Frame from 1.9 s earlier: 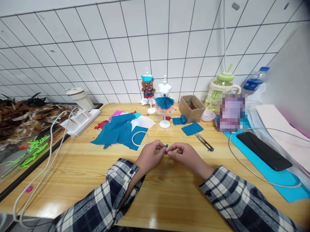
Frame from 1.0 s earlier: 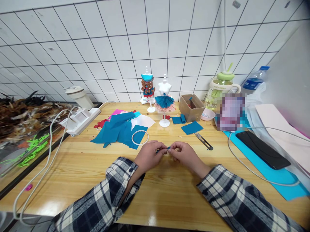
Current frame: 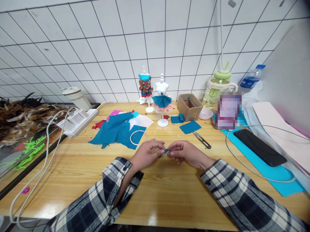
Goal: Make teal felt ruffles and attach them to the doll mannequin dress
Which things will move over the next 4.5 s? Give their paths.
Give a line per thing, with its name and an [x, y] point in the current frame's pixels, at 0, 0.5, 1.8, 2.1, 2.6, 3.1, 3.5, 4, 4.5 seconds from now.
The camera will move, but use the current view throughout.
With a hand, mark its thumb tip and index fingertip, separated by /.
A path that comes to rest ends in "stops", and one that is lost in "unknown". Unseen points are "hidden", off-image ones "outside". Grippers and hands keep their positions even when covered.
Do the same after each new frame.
teal pleated felt ruffle: [166, 151] [168, 162] hidden [160, 155] [164, 154] [166, 156] [165, 157] [167, 151] [168, 151]
left hand: [164, 151]/[165, 151] [166, 163]/[169, 164] [163, 158]/[165, 159] [165, 150]/[164, 151] [168, 147]/[168, 149] [169, 150]/[170, 150] [169, 151]/[170, 153] [168, 148]/[167, 147] [166, 146]/[165, 146]
right hand: [170, 154]/[168, 150] [169, 156]/[170, 156] [168, 155]/[168, 157] [169, 153]/[166, 152] [169, 148]/[169, 149] [170, 147]/[171, 145] [168, 149]/[167, 148] [170, 145]/[167, 141] [171, 147]/[170, 147]

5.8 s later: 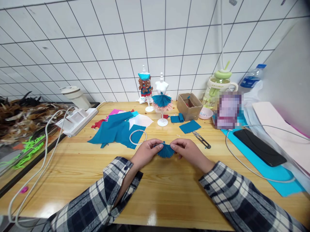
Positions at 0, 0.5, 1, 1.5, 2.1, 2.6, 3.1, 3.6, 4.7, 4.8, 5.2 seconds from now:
thin white tape roll: [138, 137] [138, 137] [138, 137] [138, 137] [138, 137] [138, 137] [138, 137] [138, 137] [159, 136] [166, 140] [162, 141]
left hand: [165, 145]/[164, 145] [166, 150]/[163, 142] [168, 154]/[164, 136] [165, 146]/[163, 149] [166, 148]/[164, 144] [164, 145]/[161, 137] [168, 149]/[165, 141] [165, 145]/[160, 138] [156, 142]/[156, 142] [162, 146]/[162, 146] [165, 152]/[168, 149]
right hand: [170, 146]/[170, 149] [170, 148]/[168, 148] [167, 150]/[166, 148] [170, 144]/[170, 146] [170, 146]/[167, 142] [169, 147]/[168, 140] [168, 150]/[167, 143] [169, 148]/[168, 142] stops

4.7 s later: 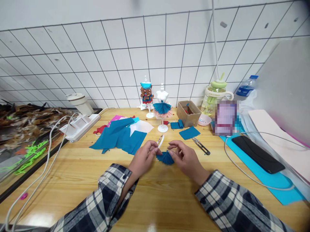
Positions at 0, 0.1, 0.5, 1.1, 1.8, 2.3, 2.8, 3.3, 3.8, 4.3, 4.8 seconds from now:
thin white tape roll: [160, 142] [166, 146] [163, 147] [157, 149] [165, 151] [165, 152] [155, 153] [145, 144] stops
left hand: [157, 148]/[157, 148] [162, 152]/[162, 152] [166, 158]/[169, 155] [166, 159]/[168, 155] [165, 157]/[168, 157] [164, 155]/[164, 163] [152, 145]/[151, 153] [149, 148]/[149, 141] [166, 156]/[165, 158] [165, 156]/[168, 155] [165, 157]/[170, 155]
right hand: [171, 152]/[170, 144] [170, 154]/[168, 145] [170, 157]/[170, 146] [169, 159]/[167, 154] [170, 155]/[169, 155] [171, 156]/[167, 158] [174, 156]/[172, 159] [171, 149]/[172, 151] [167, 155]/[168, 156] [173, 149]/[174, 140] [170, 154]/[167, 153]

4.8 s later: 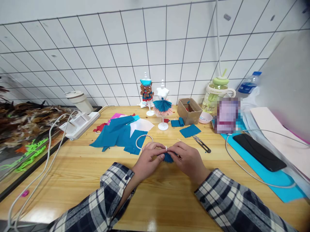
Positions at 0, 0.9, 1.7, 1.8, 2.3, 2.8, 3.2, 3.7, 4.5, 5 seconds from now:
left hand: [165, 155]/[170, 152] [167, 156]/[168, 157] [164, 152]/[166, 154] [164, 152]/[166, 153] [168, 152]/[170, 153] [165, 151]/[168, 151] [165, 150]/[167, 151] [163, 149]/[167, 150] [160, 150]/[163, 153] [164, 152]/[166, 152]
right hand: [171, 152]/[167, 151] [169, 154]/[169, 155] [195, 115]/[198, 116] [197, 109]/[201, 108] [197, 105]/[192, 103] [195, 107]/[193, 106] [196, 106]/[193, 103] [196, 105]/[194, 102] [165, 149]/[163, 146] [168, 148]/[167, 150]

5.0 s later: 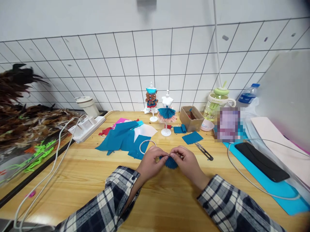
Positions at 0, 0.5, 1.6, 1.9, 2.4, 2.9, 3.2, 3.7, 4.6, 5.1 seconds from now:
teal pleated felt ruffle: [171, 162] [170, 162] [165, 160] [166, 161] [166, 162] [164, 161] [163, 162] [165, 164] [171, 166] [171, 156]
left hand: [168, 157]/[170, 157] [168, 159]/[167, 157] [168, 156]/[169, 155] [168, 156]/[169, 156] [167, 155]/[167, 157] [166, 153]/[166, 154] [164, 153]/[165, 155] [167, 155]/[167, 156] [170, 159]/[173, 159] [165, 154]/[165, 150]
right hand: [172, 154]/[171, 156] [176, 151]/[172, 150] [173, 158]/[170, 157] [173, 156]/[171, 155] [172, 158]/[168, 155] [171, 161]/[164, 153] [172, 160]/[164, 154] [175, 160]/[166, 156] [171, 157]/[171, 152] [173, 154]/[173, 153]

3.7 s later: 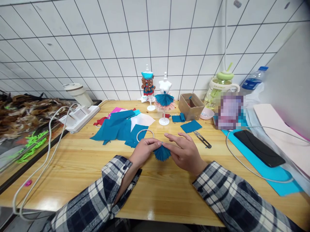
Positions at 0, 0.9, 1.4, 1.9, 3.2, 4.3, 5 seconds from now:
teal pleated felt ruffle: [162, 153] [168, 155] [168, 145] [165, 136] [168, 147] [177, 132] [178, 113]
white doll mannequin with teal and pink skirt: [165, 100] [165, 100] [165, 100] [165, 100] [165, 100] [159, 107] [165, 116]
left hand: [163, 143]/[164, 145] [167, 148]/[169, 148] [162, 143]/[162, 139] [167, 144]/[167, 144] [166, 146]/[165, 154] [159, 130]/[161, 130] [162, 140]/[165, 142]
right hand: [172, 149]/[162, 145] [168, 146]/[168, 141] [170, 143]/[170, 142] [168, 149]/[165, 146] [168, 141]/[166, 138] [181, 125]/[178, 124] [178, 106]/[181, 103]

